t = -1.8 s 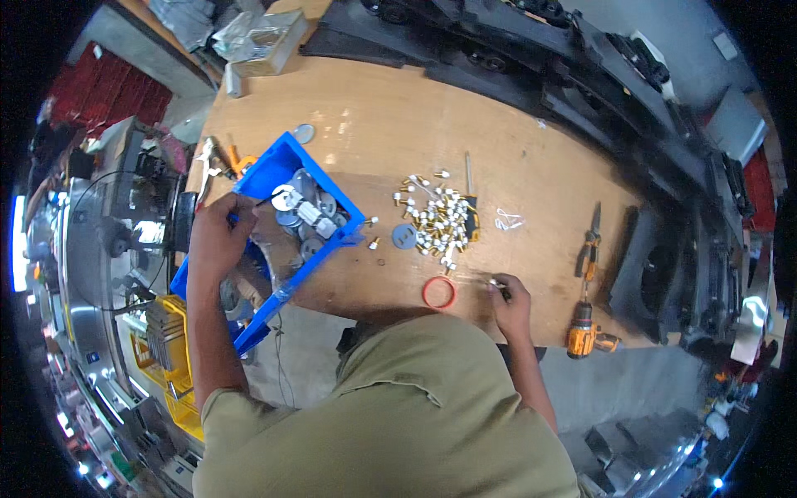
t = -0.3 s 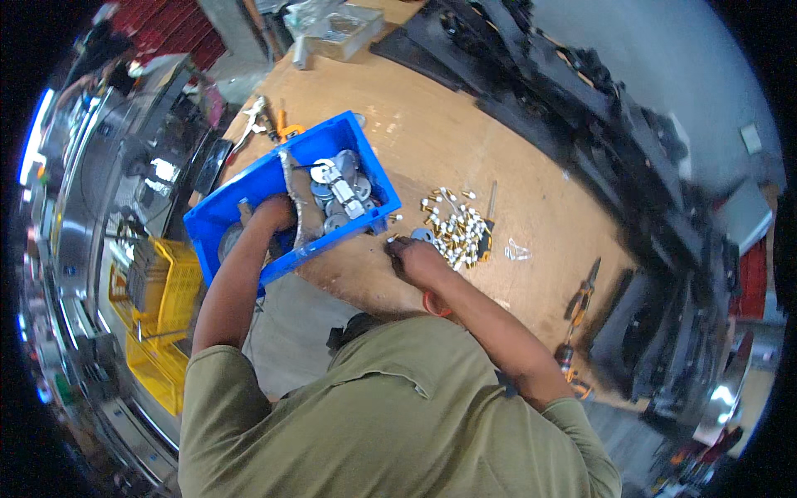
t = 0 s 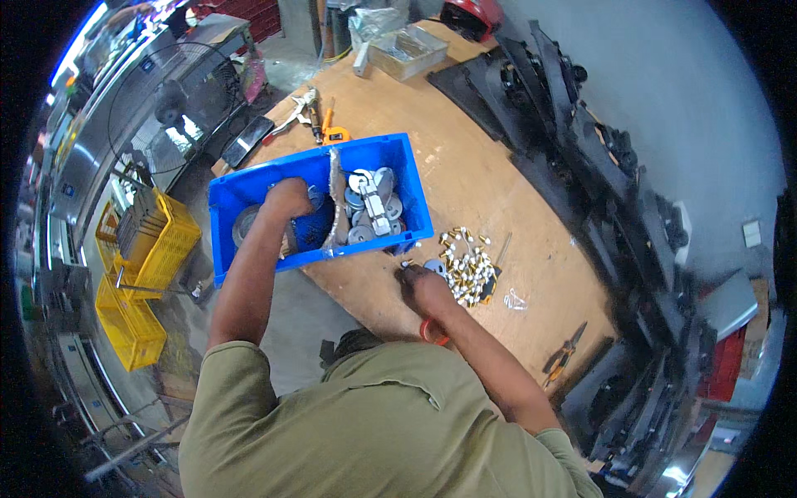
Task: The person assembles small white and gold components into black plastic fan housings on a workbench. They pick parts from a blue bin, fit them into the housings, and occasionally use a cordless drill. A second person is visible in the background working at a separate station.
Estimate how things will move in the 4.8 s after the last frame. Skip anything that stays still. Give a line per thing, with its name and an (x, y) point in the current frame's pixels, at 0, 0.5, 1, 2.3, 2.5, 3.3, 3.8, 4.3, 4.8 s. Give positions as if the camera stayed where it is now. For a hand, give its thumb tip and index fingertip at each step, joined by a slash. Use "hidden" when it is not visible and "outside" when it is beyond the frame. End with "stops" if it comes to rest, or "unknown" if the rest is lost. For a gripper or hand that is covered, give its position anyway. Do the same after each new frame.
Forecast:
small white and gold component: (405, 264) (450, 306) (485, 335) (476, 337) (475, 339) (480, 352) (478, 355) (472, 329) hidden
tangle of small dark metal springs: hidden hidden hidden (301, 207) (360, 269) (389, 235) (382, 229) (408, 245) (442, 279)
left hand: (305, 209)/(299, 201) (313, 216)/(309, 202) (322, 229)/(318, 222) (313, 208)/(307, 198) (365, 283)/(363, 265) (391, 246)/(392, 230) (384, 239)/(387, 228) (409, 254)/(412, 241) (435, 280)/(436, 270)
right hand: (406, 288)/(401, 273) (446, 310)/(448, 299) (478, 335)/(481, 329) (472, 339)/(475, 331) (471, 339)/(475, 331) (474, 353)/(480, 346) (473, 356)/(478, 349) (467, 336)/(479, 324) (446, 291)/(446, 284)

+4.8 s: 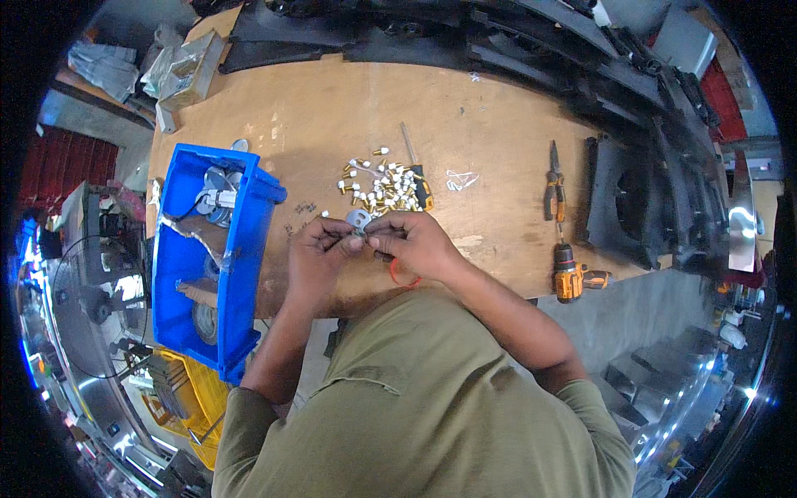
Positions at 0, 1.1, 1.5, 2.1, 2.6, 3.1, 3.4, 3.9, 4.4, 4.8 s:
tangle of small dark metal springs: (360, 233) (339, 245) (331, 246) (338, 237) (341, 230) (343, 233) stops
left hand: (354, 240)/(349, 230) (340, 248)/(337, 243) (323, 234)/(326, 232) (337, 237)/(339, 234) (344, 237)/(343, 231) stops
right hand: (372, 242)/(369, 233) (352, 252)/(348, 240) (359, 252)/(354, 239) (348, 240)/(345, 228) (350, 236)/(350, 226) (354, 238)/(351, 227) (357, 235)/(356, 232) stops

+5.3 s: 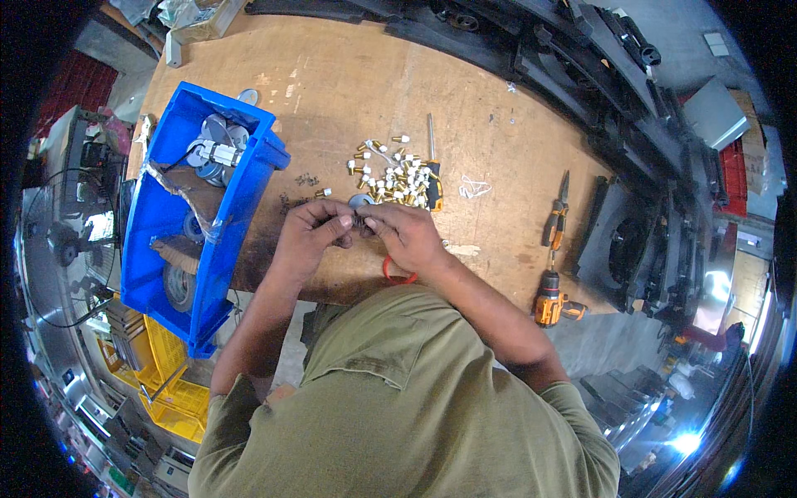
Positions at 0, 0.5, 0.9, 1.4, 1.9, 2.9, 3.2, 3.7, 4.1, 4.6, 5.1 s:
tangle of small dark metal springs: (359, 222) (355, 220) (354, 221) (343, 222) (301, 204) (301, 204) (310, 212) (354, 240) (375, 247) (383, 246) (392, 247)
left hand: (349, 222)/(351, 219) (347, 218)/(346, 217) (338, 215)/(339, 208) (331, 214)/(334, 211) (288, 217)/(286, 208) (291, 217)/(286, 207) (308, 217)/(305, 207) (349, 242)/(341, 228) (358, 253)/(356, 241) (365, 249)/(362, 237) (359, 248)/(354, 234)
right hand: (367, 225)/(362, 212) (362, 229)/(367, 213) (365, 221)/(366, 209) (353, 230)/(355, 217) (343, 230)/(342, 216) (376, 227)/(379, 211) (376, 228)/(379, 213) (350, 244)/(352, 228) (365, 250)/(367, 243) (373, 244)/(372, 238) (383, 238)/(377, 236)

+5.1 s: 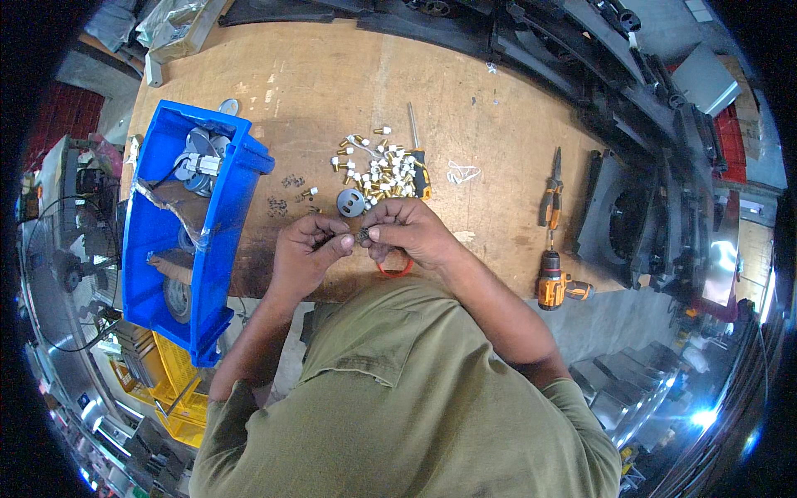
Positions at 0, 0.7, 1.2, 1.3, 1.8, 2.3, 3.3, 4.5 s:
left hand: (347, 243)/(342, 230) (352, 251)/(342, 241) (350, 265)/(343, 251) (350, 269)/(348, 255) (295, 234)/(294, 228) (274, 224)/(269, 211) (279, 209)/(276, 205) (296, 214)/(298, 211)
right hand: (369, 231)/(363, 230) (363, 262)/(363, 246) (367, 243)/(365, 231) (378, 223)/(373, 209) (340, 240)/(332, 228) (345, 241)/(338, 224) (453, 428)/(411, 410) (317, 217)/(308, 204)

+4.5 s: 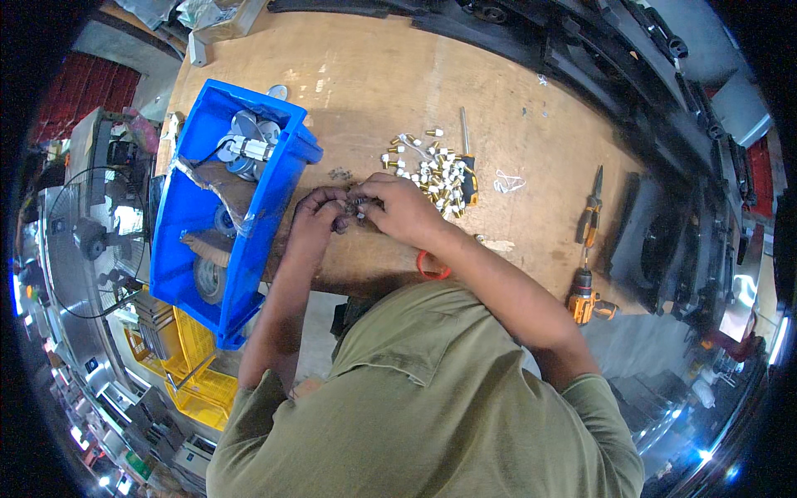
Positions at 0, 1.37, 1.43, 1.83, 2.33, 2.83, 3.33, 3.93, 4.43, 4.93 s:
left hand: (341, 203)/(343, 200) (357, 205)/(355, 193) (360, 205)/(359, 194) (356, 189)/(356, 180) (353, 184)/(360, 180) (330, 207)/(328, 196) (323, 203)/(320, 183) (318, 194)/(308, 182) (333, 189)/(332, 190) (362, 208)/(359, 207)
right hand: (364, 208)/(355, 194) (367, 206)/(368, 191) (369, 205)/(371, 192) (370, 193)/(371, 180) (379, 214)/(373, 196) (390, 204)/(388, 195) (386, 204)/(382, 197) (416, 214)/(417, 202) (385, 213)/(386, 194) (374, 214)/(379, 198)

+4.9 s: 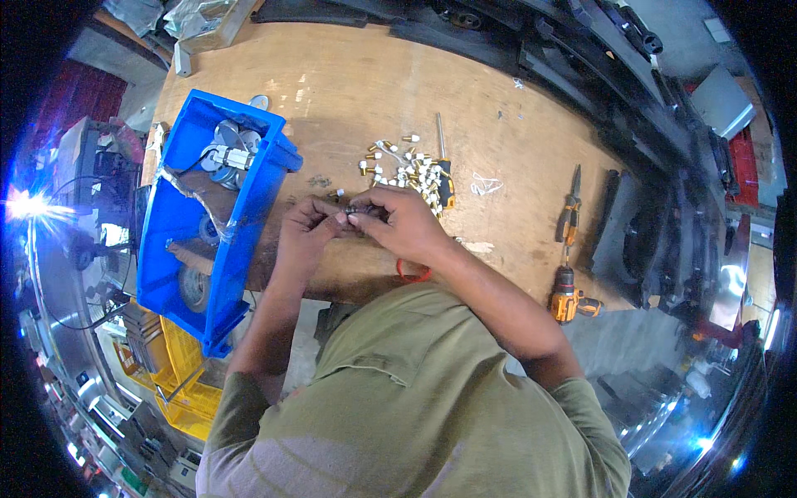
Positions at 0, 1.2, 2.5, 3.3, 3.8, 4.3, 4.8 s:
left hand: (341, 218)/(338, 217) (311, 199)/(310, 180) (386, 218)/(382, 198) (306, 193)/(303, 174) (307, 195)/(303, 195) (318, 207)/(314, 196) (368, 229)/(366, 213)
right hand: (353, 223)/(358, 207) (400, 244)/(401, 232) (392, 224)/(390, 204) (358, 191)/(354, 187) (363, 195)/(362, 185) (495, 263)/(497, 255) (458, 251)/(463, 233)

